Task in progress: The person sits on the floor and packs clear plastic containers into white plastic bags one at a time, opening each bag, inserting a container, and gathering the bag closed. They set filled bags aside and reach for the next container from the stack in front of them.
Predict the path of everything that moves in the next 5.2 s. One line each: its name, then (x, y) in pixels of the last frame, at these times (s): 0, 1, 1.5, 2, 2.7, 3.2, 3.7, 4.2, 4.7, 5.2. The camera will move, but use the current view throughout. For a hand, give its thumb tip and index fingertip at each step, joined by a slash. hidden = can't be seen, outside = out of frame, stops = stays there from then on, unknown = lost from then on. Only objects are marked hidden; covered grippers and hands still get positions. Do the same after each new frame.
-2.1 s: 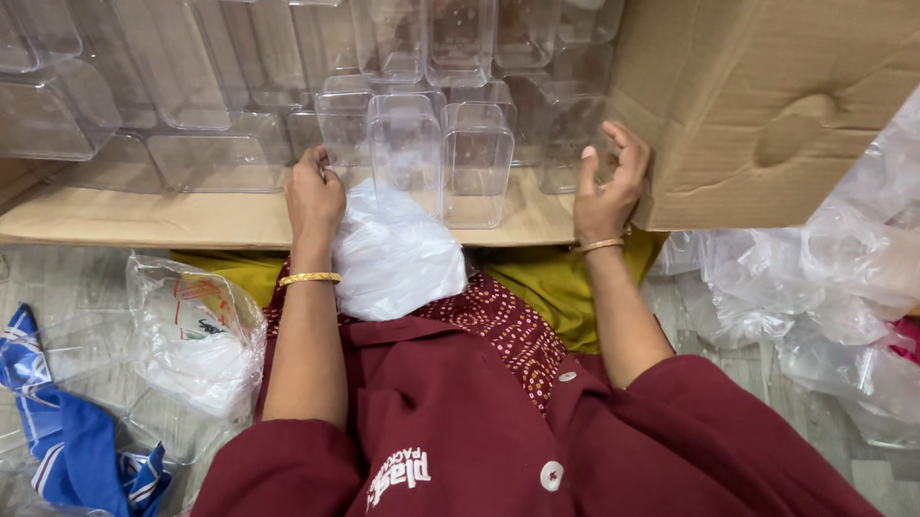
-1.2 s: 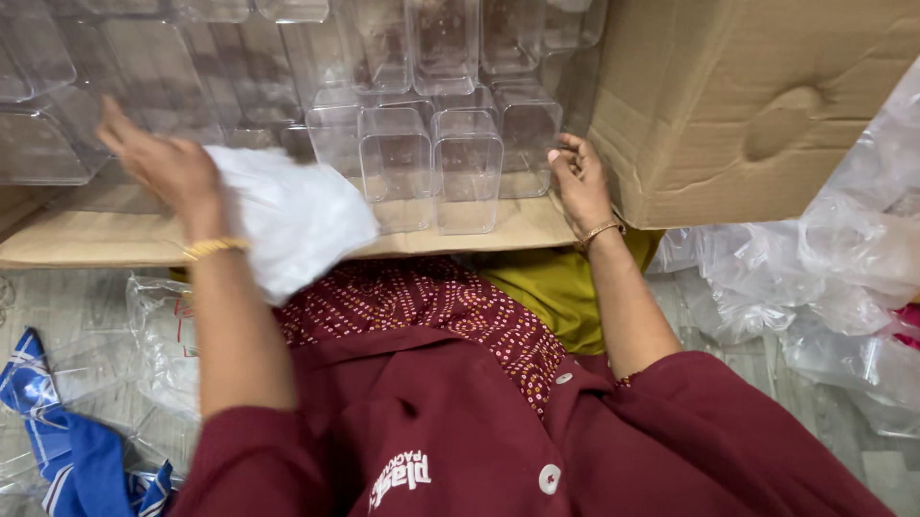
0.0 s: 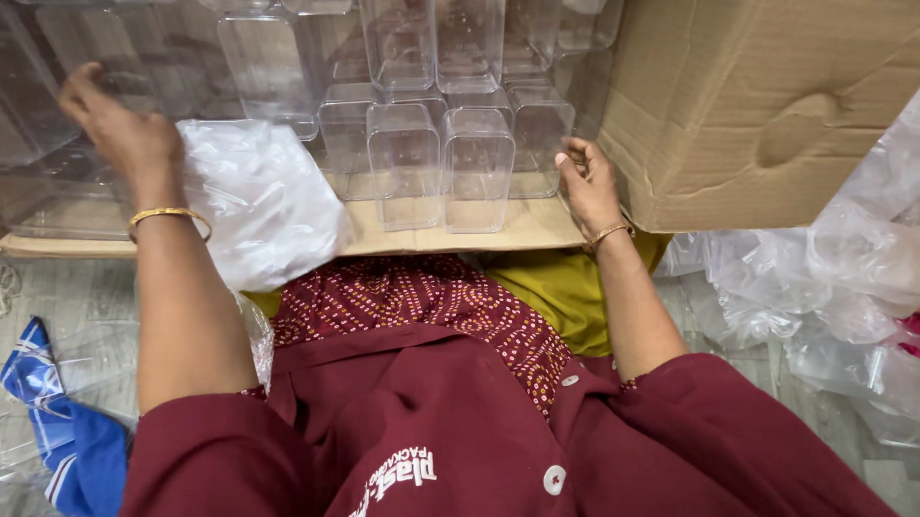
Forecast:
bunch of white plastic bags: (266, 201) (269, 234) (316, 264) (288, 247) (276, 279) (289, 258) (383, 238) (443, 227) (444, 252) (439, 251)
clear plastic container: hidden hidden hidden hidden (268, 177) (250, 165) (256, 157) stops
left hand: (137, 117)/(87, 49) (180, 129)/(169, 125) (316, 196)/(300, 164) (249, 174)/(240, 136) (272, 229)/(263, 150) (287, 177)/(229, 117) (343, 140)/(317, 80) (380, 115)/(374, 63) (414, 173)/(412, 167) (406, 168)/(407, 187)
right hand: (560, 157)/(563, 142) (559, 158)/(564, 142) (556, 160)/(561, 143) (556, 160)/(561, 144) (558, 160)/(562, 145) (557, 159)/(563, 143) (578, 109)/(579, 80) (406, 173)/(417, 172) (441, 185)/(444, 176) (447, 173)/(446, 165)

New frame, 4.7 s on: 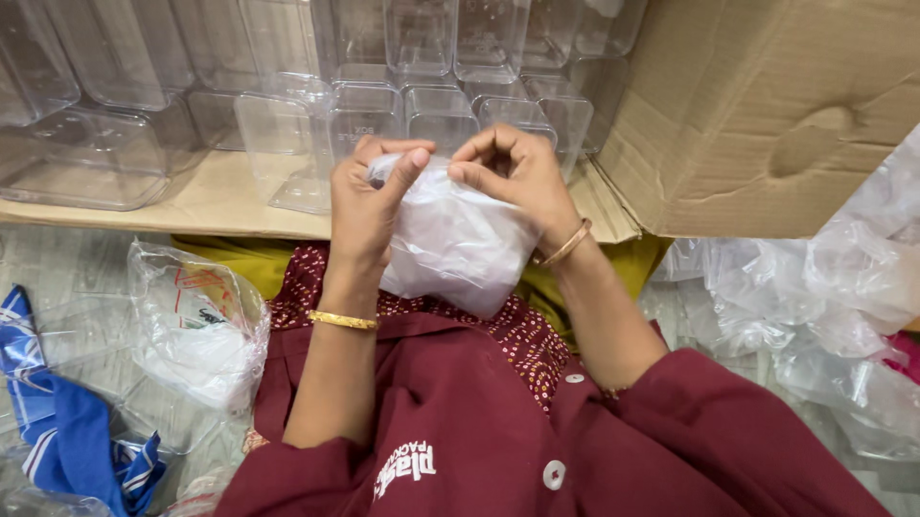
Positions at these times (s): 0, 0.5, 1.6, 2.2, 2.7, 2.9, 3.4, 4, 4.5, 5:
bunch of white plastic bags: (453, 241) (449, 239) (458, 250) (438, 260) (433, 263) (417, 272) (480, 302) (460, 264) (445, 226) (453, 222)
clear plastic container: (515, 129) (515, 129) (515, 129) (515, 129) (522, 208) (505, 234) (461, 234) (862, 171) hidden hidden
translucent plastic bag: hidden hidden hidden (521, 200) (531, 224) (518, 244) (447, 244) (859, 158) hidden hidden
left hand: (428, 156)/(425, 149) (419, 150)/(418, 170) (442, 163)/(458, 175) (466, 135)/(466, 114) (477, 146)/(485, 137) (455, 169)/(457, 162) (473, 214)/(473, 198) (460, 165)/(473, 160) (430, 110)/(461, 150) (457, 129)/(459, 118)
right hand: (454, 171)/(458, 161) (464, 157)/(462, 149) (485, 152)/(484, 144) (573, 111)/(567, 102) (568, 137)/(558, 124) (535, 159)/(527, 153) (561, 181)/(512, 139) (877, 234)/(879, 211) (856, 153)/(893, 139) (475, 148)/(470, 137)

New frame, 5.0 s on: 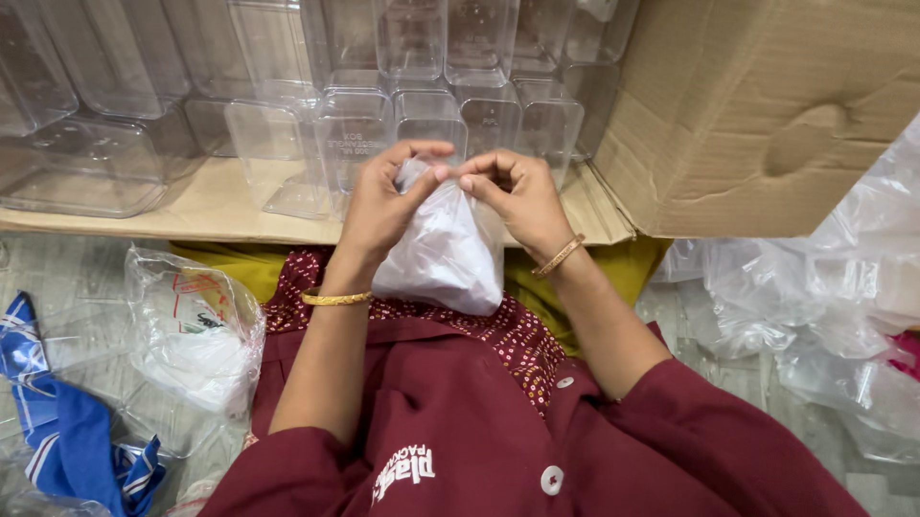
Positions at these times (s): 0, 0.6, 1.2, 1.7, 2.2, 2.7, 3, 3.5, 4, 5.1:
bunch of white plastic bags: (443, 247) (445, 254) (417, 269) (418, 282) (409, 297) (456, 313) (439, 269) (425, 258) (441, 245) (379, 236)
clear plastic container: (430, 132) (430, 132) (428, 135) (457, 194) (454, 214) (358, 246) (719, 148) hidden hidden hidden
translucent plastic bag: hidden hidden (462, 188) (494, 121) (486, 163) (349, 241) (736, 123) hidden hidden hidden
left hand: (443, 168)/(446, 156) (407, 166)/(422, 189) (387, 142)/(397, 112) (394, 167)/(402, 167) (401, 212)/(398, 210) (424, 226)/(417, 202) (433, 185)/(434, 169) (409, 190)/(420, 191) (423, 169)/(427, 169) (334, 139)/(323, 133)
right hand: (462, 180)/(458, 170) (467, 164)/(456, 173) (474, 137)/(455, 100) (487, 181)/(493, 139) (485, 191)/(479, 173) (435, 321)/(418, 196) (714, 213)/(795, 174) (882, 234)/(916, 245) (456, 191)/(452, 164) (428, 119)/(423, 110)

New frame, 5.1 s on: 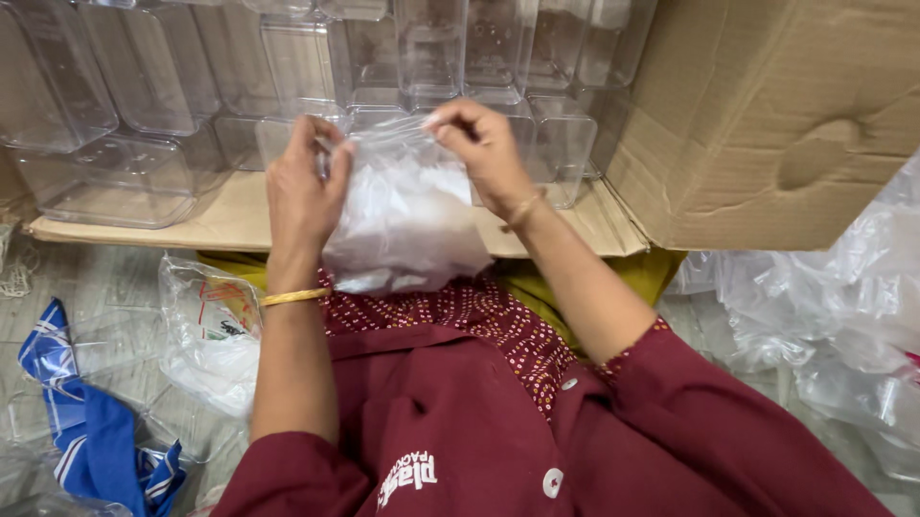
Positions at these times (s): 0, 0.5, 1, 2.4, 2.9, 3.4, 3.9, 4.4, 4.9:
bunch of white plastic bags: (388, 244) (391, 253) (411, 306) (407, 281) (453, 259) (448, 251) (457, 255) (430, 244) (439, 261)
clear plastic container: (377, 151) (400, 202) (431, 215) hidden hidden hidden hidden hidden hidden
clear plastic container: (280, 144) (280, 144) (280, 144) (386, 171) (440, 152) (440, 152) (440, 152) (440, 152) (462, 213)
translucent plastic bag: (407, 198) (438, 213) (428, 180) hidden hidden hidden hidden hidden hidden
translucent plastic bag: hidden hidden hidden hidden hidden hidden hidden (450, 209) (485, 232)
left hand: (347, 151)/(337, 145) (349, 167)/(355, 144) (383, 233)/(386, 225) (382, 199)/(359, 197) (407, 169)/(442, 173) (443, 191)/(436, 193) (429, 185)/(441, 207) (408, 128)/(393, 125) (415, 150)/(425, 154)
right hand: (438, 132)/(433, 122) (433, 169)/(436, 132) (447, 214)/(447, 198) (853, 189)/(903, 185) (454, 220)/(452, 194) (470, 201)/(471, 196) (475, 186)/(470, 186) (493, 134)/(485, 128) (491, 147)/(488, 145)

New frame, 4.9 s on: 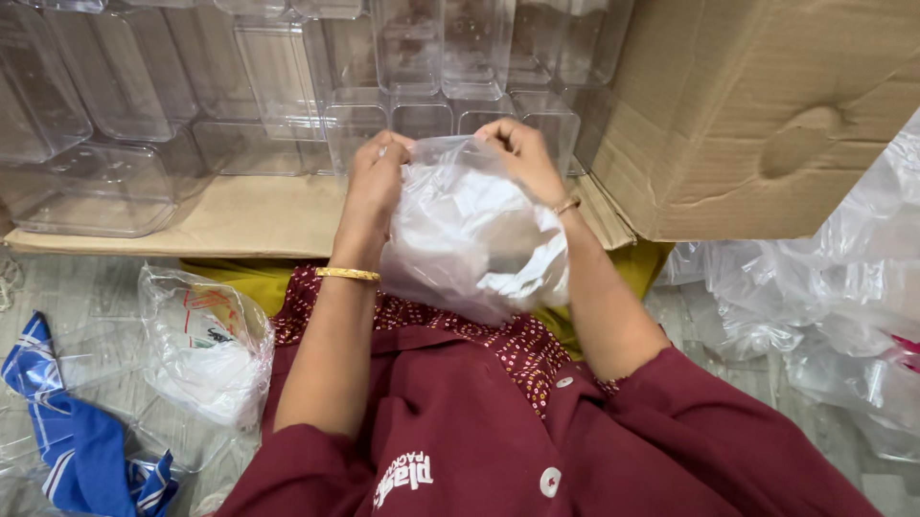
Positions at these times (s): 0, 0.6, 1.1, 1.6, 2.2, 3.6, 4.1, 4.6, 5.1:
bunch of white plastic bags: (431, 258) (422, 272) (411, 305) (435, 280) (429, 268) (437, 270) (435, 277) (439, 256) (412, 266)
clear plastic container: (453, 208) (457, 204) (450, 201) (556, 146) hidden hidden hidden hidden hidden
clear plastic container: (484, 115) (484, 115) (484, 115) (484, 115) (484, 115) (484, 115) (484, 115) (459, 167) (459, 208)
translucent plastic bag: (477, 227) (503, 179) (443, 159) (542, 124) hidden hidden hidden hidden hidden
translucent plastic bag: hidden hidden hidden hidden hidden (479, 209) (468, 206) (456, 204) (448, 230)
left hand: (403, 145)/(414, 150) (410, 171)/(402, 153) (421, 225)/(418, 199) (470, 177)/(461, 153) (444, 169)/(452, 173) (447, 147)/(428, 159) (443, 125)/(440, 95) (406, 107)/(415, 101) (428, 91)/(431, 95)
right hand: (480, 141)/(477, 138) (488, 174)/(478, 154) (479, 189)/(469, 180) (596, 193)/(639, 128) (862, 138)/(903, 131) (567, 144)/(559, 143) (527, 156)/(517, 121) (495, 103)/(488, 98) (479, 134)/(444, 146)

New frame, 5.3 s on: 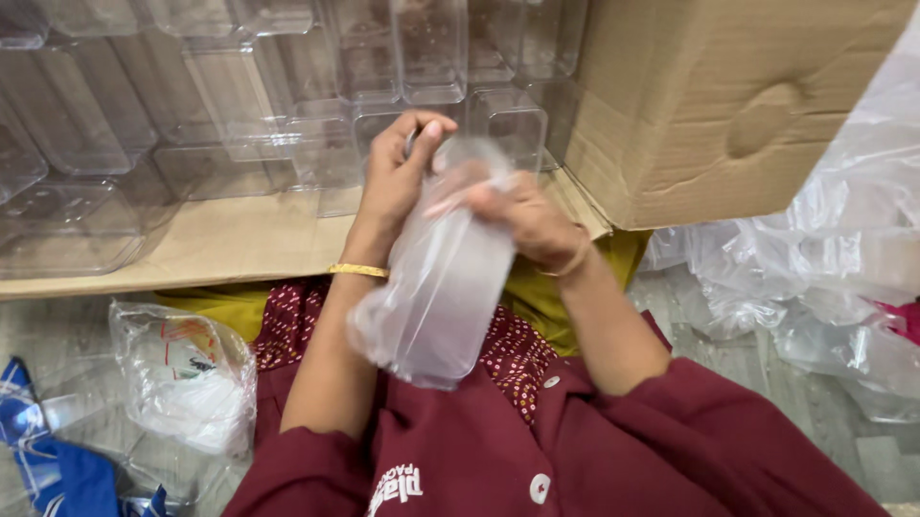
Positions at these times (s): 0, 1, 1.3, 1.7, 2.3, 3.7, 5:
bunch of white plastic bags: (411, 278) (459, 241) (456, 250) (459, 248) (434, 270) (419, 234) (449, 247)
clear plastic container: (509, 129) (509, 129) (509, 129) (509, 129) (506, 133) (526, 213) hidden
translucent plastic bag: hidden hidden hidden hidden (518, 197) (512, 228) hidden
left hand: (438, 126)/(449, 128) (439, 139)/(458, 157) (456, 158)/(455, 161) (436, 144)/(443, 170) (475, 120)/(468, 122) (440, 128)/(449, 136) (450, 158)/(454, 159)
right hand: (480, 199)/(448, 215) (552, 116)/(556, 90) (475, 179)/(471, 173) (492, 164)/(482, 170) (554, 109)/(532, 83) (616, 219)/(612, 136) (466, 176)/(464, 171)

